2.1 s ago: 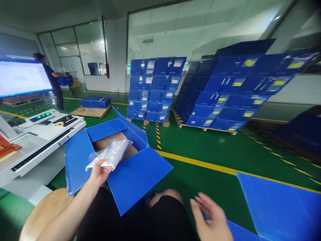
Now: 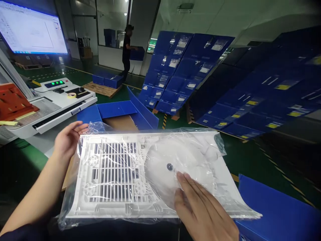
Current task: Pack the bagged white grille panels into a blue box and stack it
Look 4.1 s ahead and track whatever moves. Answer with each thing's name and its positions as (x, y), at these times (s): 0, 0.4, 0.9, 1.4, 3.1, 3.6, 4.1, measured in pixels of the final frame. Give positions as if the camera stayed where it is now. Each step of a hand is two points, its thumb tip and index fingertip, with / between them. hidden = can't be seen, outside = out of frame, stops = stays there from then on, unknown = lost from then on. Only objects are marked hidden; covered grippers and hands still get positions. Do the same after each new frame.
bagged white grille panel: (150, 174) (160, 180) (162, 181) (165, 178) (162, 175) (162, 175) (166, 177)
left hand: (79, 122)/(82, 124) (114, 169)/(130, 167) (128, 175)/(139, 169) (142, 182)/(140, 174) (145, 193)/(138, 163) (151, 197)/(138, 158) (149, 194)/(142, 158)
right hand: (180, 189)/(176, 194) (191, 201)/(187, 203) (195, 207)/(190, 207) (191, 200)/(187, 202) unknown

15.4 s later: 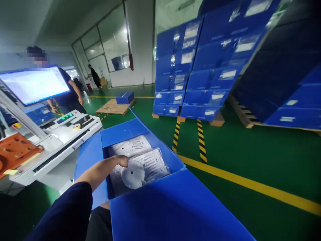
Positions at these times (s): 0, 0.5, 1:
bagged white grille panel: (139, 172) (115, 166) (97, 218)
left hand: (128, 167)/(127, 165) (108, 155)/(107, 153) (62, 216)/(72, 206)

